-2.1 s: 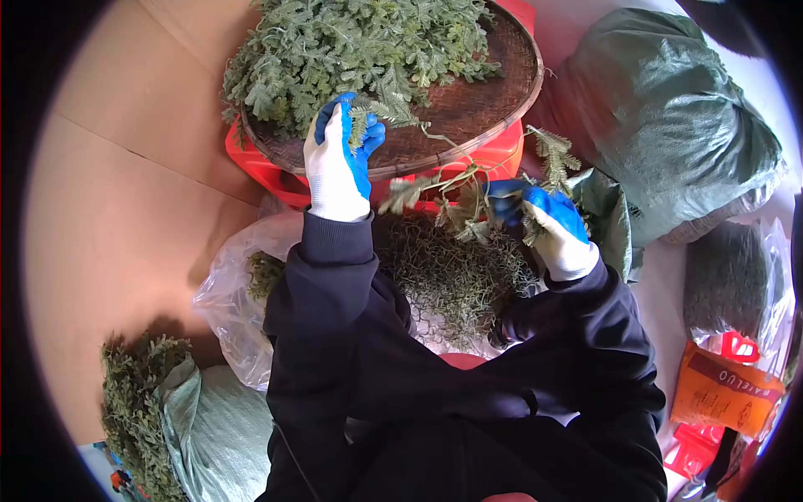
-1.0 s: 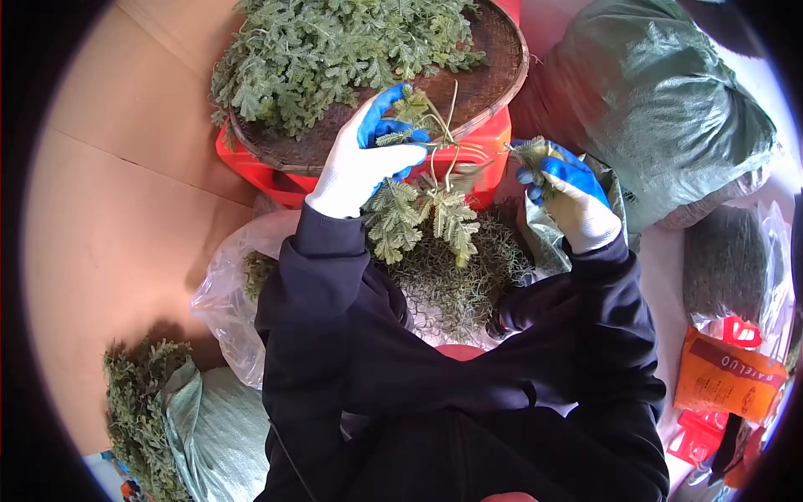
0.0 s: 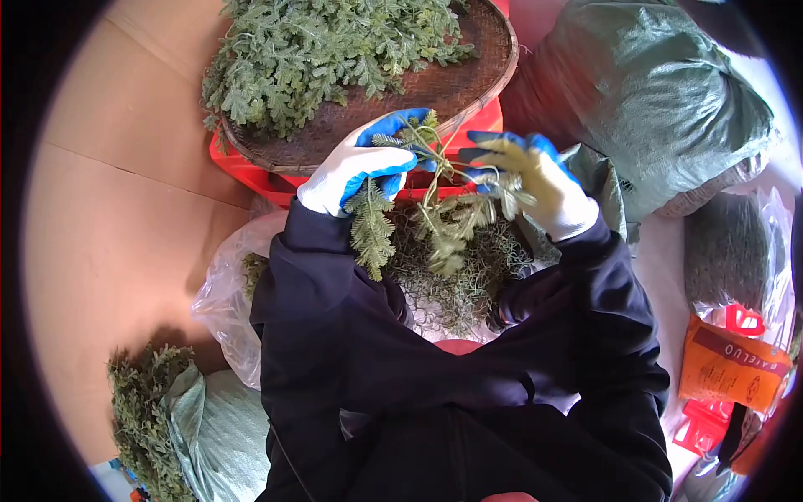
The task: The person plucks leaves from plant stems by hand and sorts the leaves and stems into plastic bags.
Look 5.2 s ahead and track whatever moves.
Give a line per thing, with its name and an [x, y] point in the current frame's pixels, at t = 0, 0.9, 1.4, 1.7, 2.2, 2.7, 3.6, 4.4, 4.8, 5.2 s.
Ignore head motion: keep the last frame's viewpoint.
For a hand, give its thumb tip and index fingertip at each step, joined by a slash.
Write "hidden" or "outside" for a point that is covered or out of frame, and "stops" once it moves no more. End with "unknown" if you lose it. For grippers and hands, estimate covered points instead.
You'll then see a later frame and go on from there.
leafy fern-like sprig: [429, 191] [425, 183] [439, 154] [454, 157] [450, 160] [461, 160] [467, 221] hidden hidden hidden
branched leafy stem: hidden hidden hidden hidden hidden hidden hidden [415, 180] [425, 188] [438, 221]
left hand: [404, 155]/[424, 119] [429, 158]/[399, 101] [421, 149]/[412, 123] [427, 151]/[420, 131] [417, 146]/[412, 133] [440, 162]/[428, 145] [480, 193]/[459, 181] [345, 98]/[377, 113] [369, 109]/[407, 135] [413, 132]/[455, 158]
right hand: [529, 140]/[478, 144] [501, 164]/[447, 196] [506, 174]/[478, 167] [511, 174]/[502, 167] [487, 196]/[484, 190] [585, 133]/[552, 117] [460, 261]/[453, 270] [565, 183]/[573, 176] [560, 165]/[581, 162] [475, 193]/[459, 161]

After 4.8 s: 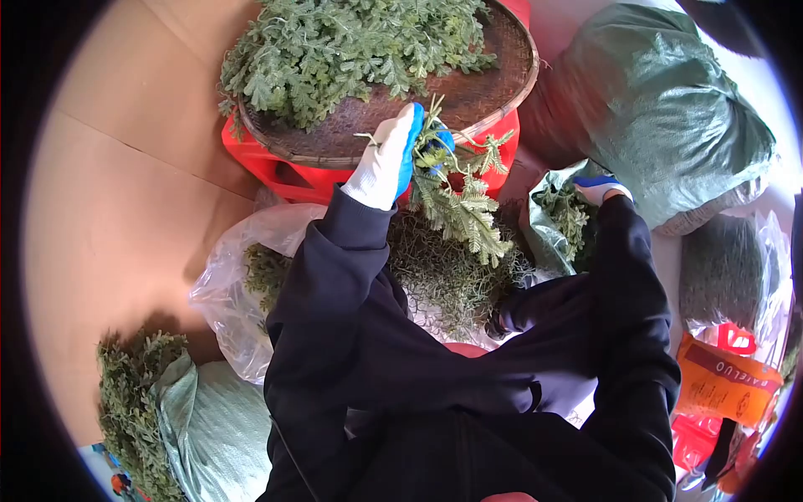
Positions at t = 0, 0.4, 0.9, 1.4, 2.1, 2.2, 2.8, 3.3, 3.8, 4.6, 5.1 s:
branched leafy stem: [454, 188] [465, 221] [475, 216] [471, 202] [454, 222] [466, 225] [436, 203] [374, 166] [432, 154] [451, 135] [443, 162]
handful of green leaves: hidden hidden hidden hidden [553, 149] [515, 236] [522, 253] [495, 249] hidden hidden hidden
left hand: [408, 105]/[440, 135] [451, 132]/[484, 163] [465, 144]/[495, 171] [458, 145]/[475, 176] [466, 136]/[489, 186] [465, 139]/[483, 191] [414, 115]/[421, 129] [364, 113]/[364, 106] [369, 93]/[399, 103] [411, 93]/[446, 87] [426, 115]/[460, 149]
right hand: [571, 178]/[590, 177] [501, 197]/[486, 165] [575, 154]/[541, 146] [593, 144]/[558, 136] [554, 171]/[541, 130] [526, 181]/[485, 170] [501, 215]/[482, 236] [510, 250]/[470, 239] [185, 321]/[208, 273] [440, 201]/[462, 143] [526, 188]/[497, 192]

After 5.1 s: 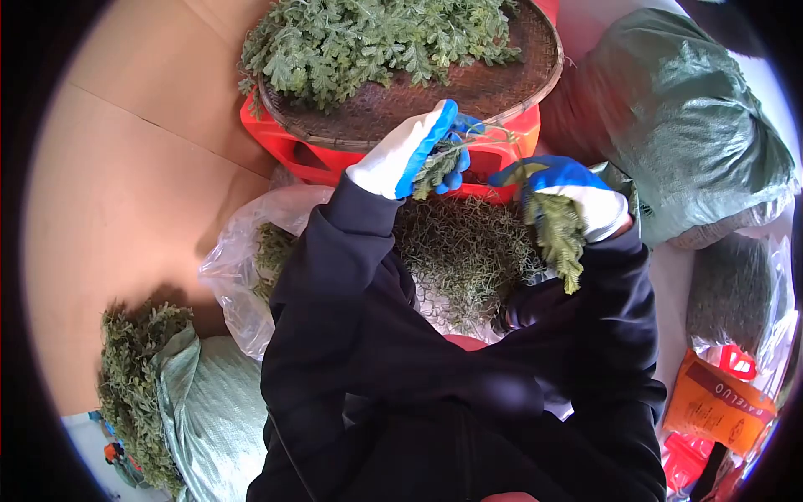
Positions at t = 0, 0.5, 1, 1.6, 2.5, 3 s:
branched leafy stem: [458, 151] [571, 161] [606, 173] [565, 175] [510, 195] [504, 195]
left hand: [443, 102]/[476, 139] [464, 132]/[489, 157] [462, 135]/[482, 133] [469, 191]/[478, 109] [500, 176]/[518, 137] [504, 196]/[512, 127]
right hand: [541, 184]/[512, 185] [602, 161]/[584, 173] [623, 160]/[601, 166] [574, 163]/[554, 155] [564, 193]/[541, 160] [529, 192]/[518, 156]

